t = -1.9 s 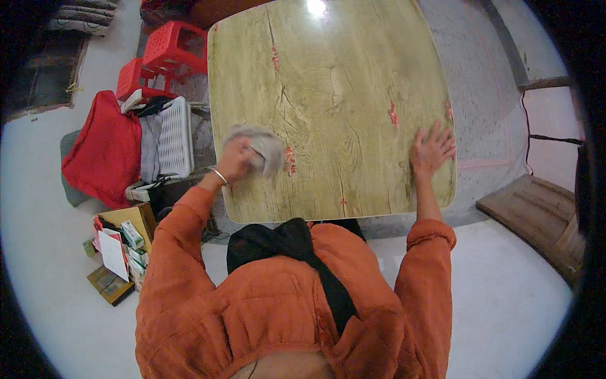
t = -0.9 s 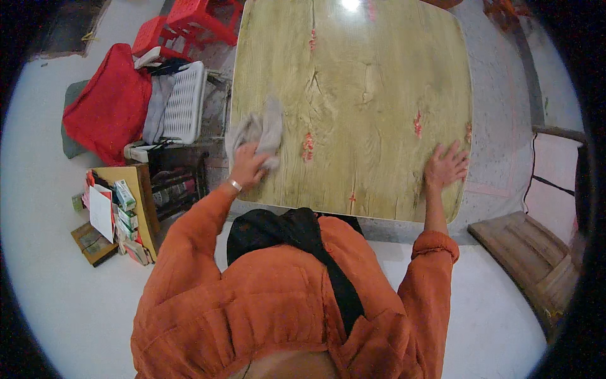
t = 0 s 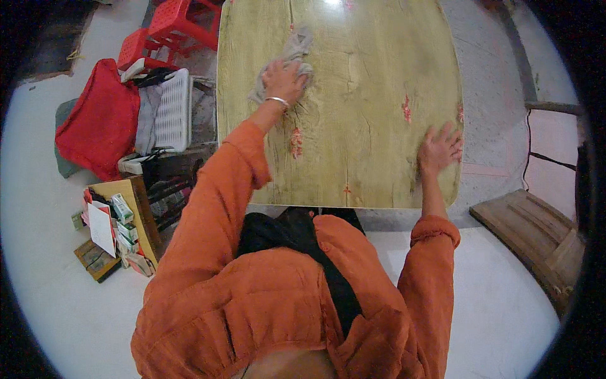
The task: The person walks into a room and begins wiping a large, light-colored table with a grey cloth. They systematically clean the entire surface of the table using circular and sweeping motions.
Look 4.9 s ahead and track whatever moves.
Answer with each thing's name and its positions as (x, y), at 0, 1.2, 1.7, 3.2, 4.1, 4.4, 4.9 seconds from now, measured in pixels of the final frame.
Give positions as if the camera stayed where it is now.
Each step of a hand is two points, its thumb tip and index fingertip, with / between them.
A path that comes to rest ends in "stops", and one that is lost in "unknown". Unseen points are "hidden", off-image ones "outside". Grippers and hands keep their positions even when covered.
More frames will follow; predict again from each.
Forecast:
grey cloth: (285, 70) (325, 65) (360, 113) (389, 172) (433, 172) (449, 141) (450, 124)
left hand: (303, 87)/(302, 71) (338, 78)/(332, 65) (309, 105)/(309, 81) (283, 95)/(274, 76) (279, 96)/(272, 78) stops
right hand: (433, 129)/(451, 123) (430, 128)/(449, 123) (421, 117)/(436, 114) (391, 186)/(402, 176) (425, 187)/(439, 183) (438, 151)/(450, 139) (433, 133)/(444, 119)

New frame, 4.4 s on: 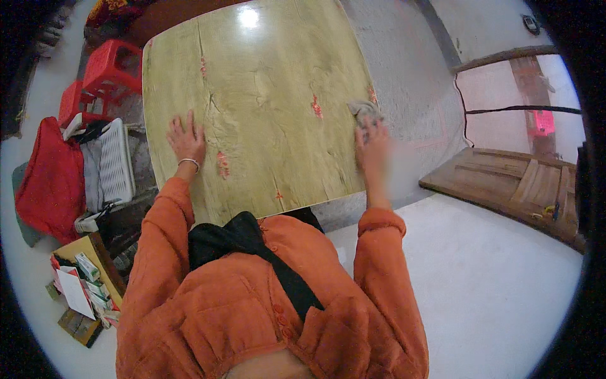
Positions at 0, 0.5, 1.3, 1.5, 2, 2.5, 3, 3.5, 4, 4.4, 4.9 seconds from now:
grey cloth: (368, 123) (366, 108) (325, 160) (356, 116) (338, 157) (333, 135) (343, 151) (344, 169) (364, 172) (367, 174) (369, 147)
right hand: (361, 136)/(370, 122) (352, 121)/(359, 105) (326, 179)/(324, 161) (353, 121)/(361, 106) (344, 155)/(360, 144) (349, 127)/(360, 116) (333, 156)/(342, 144) (336, 175)/(344, 165) (359, 176)/(368, 170) (357, 179)/(366, 174) (354, 162)/(367, 148)

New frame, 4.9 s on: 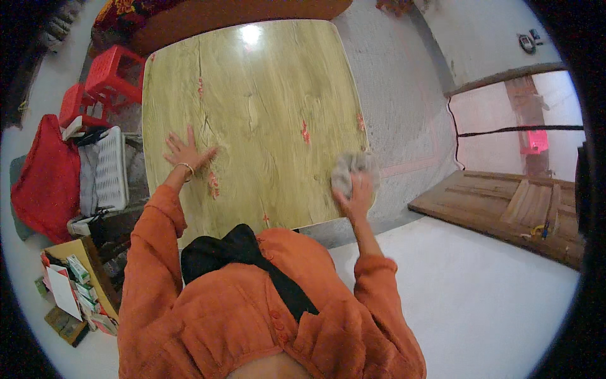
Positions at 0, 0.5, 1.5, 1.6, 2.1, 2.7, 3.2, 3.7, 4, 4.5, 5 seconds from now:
grey cloth: (354, 173) (347, 98) (341, 95) (342, 85) (329, 193) (308, 104) (328, 151) (302, 184) (335, 137) (354, 166) (358, 182)
right hand: (339, 188)/(352, 174) (337, 98)/(349, 88) (330, 97)/(339, 83) (327, 82)/(338, 68) (317, 213)/(322, 192) (294, 122)/(302, 102) (313, 158)/(321, 139) (291, 204)/(293, 183) (315, 148)/(329, 133) (339, 169)/(357, 160) (346, 182)/(364, 174)

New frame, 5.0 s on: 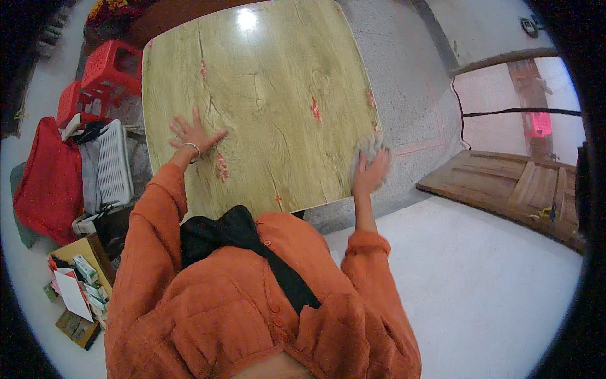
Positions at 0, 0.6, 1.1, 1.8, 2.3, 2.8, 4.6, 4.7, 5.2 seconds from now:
grey cloth: (370, 158) (372, 142) (367, 130) (366, 110) (320, 85) (364, 137) (283, 152) (286, 160) (290, 124)
right hand: (358, 158)/(376, 150) (358, 145)/(376, 138) (354, 129)/(370, 120) (361, 113)/(373, 103) (306, 101)/(313, 82) (347, 142)/(362, 130) (278, 173)/(274, 152) (283, 179)/(279, 159) (278, 145)/(280, 124)

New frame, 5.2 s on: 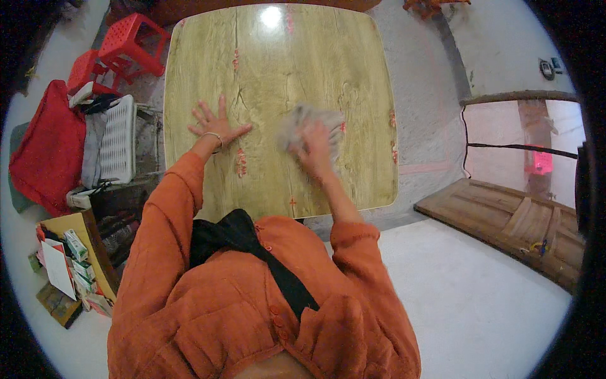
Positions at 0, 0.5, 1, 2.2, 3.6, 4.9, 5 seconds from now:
grey cloth: (312, 131) (347, 130) (358, 169) (375, 166) (350, 122) (365, 131) (374, 128)
right hand: (296, 149)/(302, 129) (328, 138)/(340, 124) (346, 172)/(356, 158) (364, 166)/(380, 160) (348, 140)/(346, 123) (370, 146)/(362, 135) (381, 140)/(373, 127)

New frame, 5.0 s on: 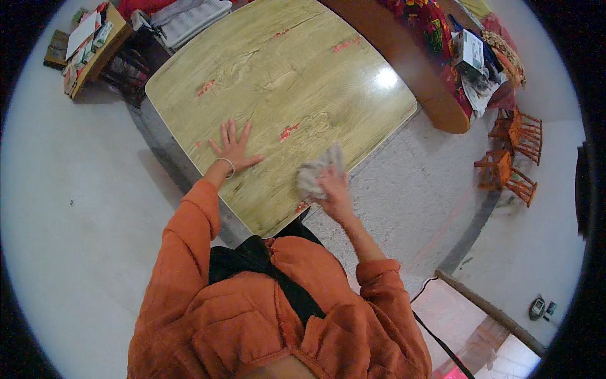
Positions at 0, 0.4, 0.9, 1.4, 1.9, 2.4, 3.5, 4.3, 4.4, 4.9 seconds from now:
grey cloth: (321, 176) (319, 145) (335, 98) (358, 90) (326, 142) (328, 118) (361, 97) (398, 108) (396, 96) (333, 84)
left hand: (262, 160)/(248, 124) (265, 158)/(251, 120) (264, 157)/(249, 123) (258, 160)/(239, 135) (260, 161)/(241, 135) unknown
right hand: (316, 192)/(319, 173) (304, 160)/(310, 141) (323, 112)/(327, 95) (344, 98)/(349, 81) (331, 164)/(318, 149) (321, 139)/(317, 119) (352, 108)/(356, 89) (389, 109)/(400, 99) (385, 92)/(397, 83) (325, 99)/(324, 79)

